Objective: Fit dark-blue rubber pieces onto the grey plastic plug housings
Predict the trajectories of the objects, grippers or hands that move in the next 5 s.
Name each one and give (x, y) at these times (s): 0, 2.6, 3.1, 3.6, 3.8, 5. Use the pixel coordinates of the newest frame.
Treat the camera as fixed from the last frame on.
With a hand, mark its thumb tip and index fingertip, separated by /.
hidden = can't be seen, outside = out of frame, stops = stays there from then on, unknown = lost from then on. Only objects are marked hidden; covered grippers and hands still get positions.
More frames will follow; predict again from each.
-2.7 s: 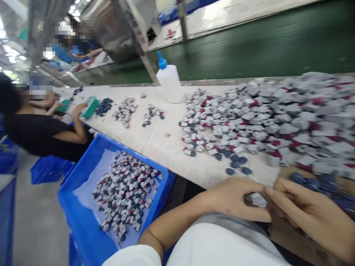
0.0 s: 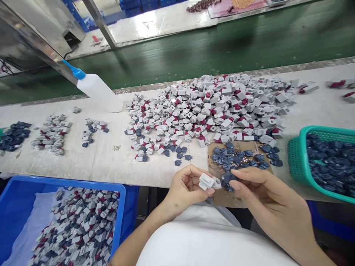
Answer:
grey plug housing with red insert: hidden (198, 150) (205, 166) (204, 165) (204, 167) (215, 178)
dark-blue rubber piece: hidden hidden (254, 169) (245, 171) (242, 171) (228, 179)
left hand: (218, 192)/(207, 183) (206, 155)/(198, 150) (213, 171)/(204, 165) (212, 171)/(204, 164) (211, 171)/(200, 165) (222, 190)/(211, 175)

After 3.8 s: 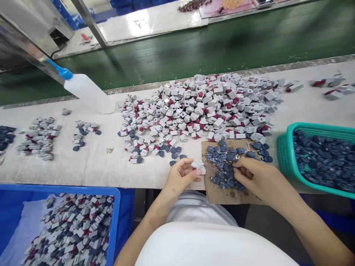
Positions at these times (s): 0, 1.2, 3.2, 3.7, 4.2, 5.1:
grey plug housing with red insert: (198, 167) (208, 178) hidden hidden hidden hidden
dark-blue rubber piece: (235, 169) (220, 179) hidden hidden hidden hidden
grey plug housing with red insert: hidden hidden hidden hidden (191, 159) (196, 174)
dark-blue rubber piece: hidden hidden hidden hidden (253, 173) (240, 174)
left hand: (205, 171)/(195, 164) (215, 190)/(204, 175) (102, 199)/(97, 205) (187, 144)/(187, 136) (193, 163)/(184, 160) (197, 180)/(196, 170)
right hand: (237, 170)/(240, 174) (229, 181)/(225, 181) unknown

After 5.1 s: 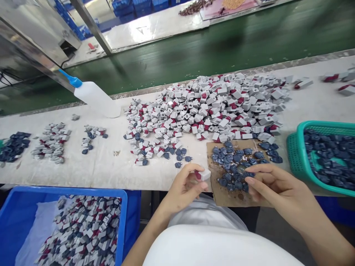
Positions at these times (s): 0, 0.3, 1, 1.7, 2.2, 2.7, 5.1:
grey plug housing with red insert: (202, 175) (195, 171) (202, 172) (202, 172) (214, 181) (213, 183) hidden
dark-blue rubber piece: (248, 175) (247, 175) (246, 171) (241, 171) (228, 180) (225, 184) hidden
left hand: (204, 181)/(202, 171) (203, 175)/(196, 169) (206, 178)/(204, 164) (208, 178)/(201, 168) (225, 193)/(213, 179) (217, 188)/(212, 181) (203, 144)/(200, 138)
right hand: (245, 176)/(245, 175) (246, 178)/(246, 174) (251, 176)/(245, 174) (244, 174)/(240, 172) (235, 186)/(236, 185) (232, 189)/(234, 195) (296, 163)/(309, 157)

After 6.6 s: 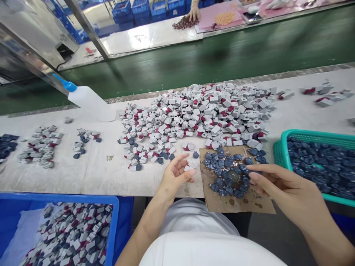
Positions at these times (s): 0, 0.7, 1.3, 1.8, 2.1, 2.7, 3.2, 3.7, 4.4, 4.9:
grey plug housing with red insert: (190, 167) (191, 171) (195, 177) (198, 184) (199, 186) (203, 190) (110, 206) hidden hidden hidden
dark-blue rubber piece: (252, 173) (238, 176) (235, 175) (220, 181) (215, 184) (213, 190) (120, 198) hidden hidden hidden
grey plug housing with red insert: hidden (189, 147) (189, 147) (189, 147) (189, 147) (189, 147) (189, 147) (189, 147) (192, 166) (190, 174)
dark-blue rubber piece: hidden hidden hidden hidden hidden hidden hidden hidden (271, 175) (243, 176)
left hand: (198, 170)/(189, 156) (196, 176)/(191, 167) (199, 182)/(195, 171) (205, 193)/(194, 180) (211, 201)/(197, 182) (210, 200)/(200, 187) (120, 207)/(114, 205) (180, 154)/(182, 142) (192, 171)/(197, 170) (191, 178)/(196, 176)
right hand: (248, 176)/(246, 172) (238, 181)/(235, 177) (236, 179)/(244, 184) (225, 184)/(227, 182) (218, 186)/(221, 186) (214, 193)/(221, 201) unknown

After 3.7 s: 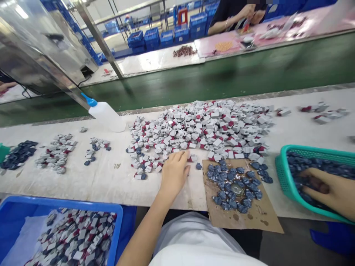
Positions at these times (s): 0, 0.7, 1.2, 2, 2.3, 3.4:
grey plug housing with red insert: (192, 158) (195, 176) (194, 184) (198, 188) (198, 188) (201, 199)
dark-blue rubber piece: hidden (272, 188) (244, 188) (235, 189) (235, 188) (211, 202)
left hand: (184, 164)/(186, 153) (195, 181)/(200, 181) (195, 188)/(200, 187) (204, 194)/(201, 191) (202, 194)/(201, 190) (208, 210)/(201, 199)
right hand: (300, 183)/(301, 179) (267, 191)/(258, 182) (245, 190)/(240, 185) (235, 192)/(239, 197) (236, 192)/(244, 200) (214, 205)/(216, 214)

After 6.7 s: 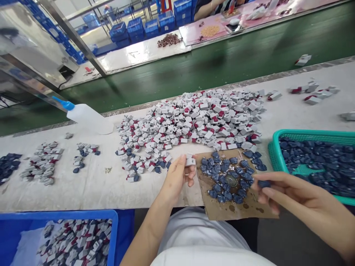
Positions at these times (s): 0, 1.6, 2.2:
grey plug housing: (303, 60) hidden (285, 57)
left hand: (189, 151)/(197, 159) (280, 63)/(274, 60) (285, 62)/(276, 59)

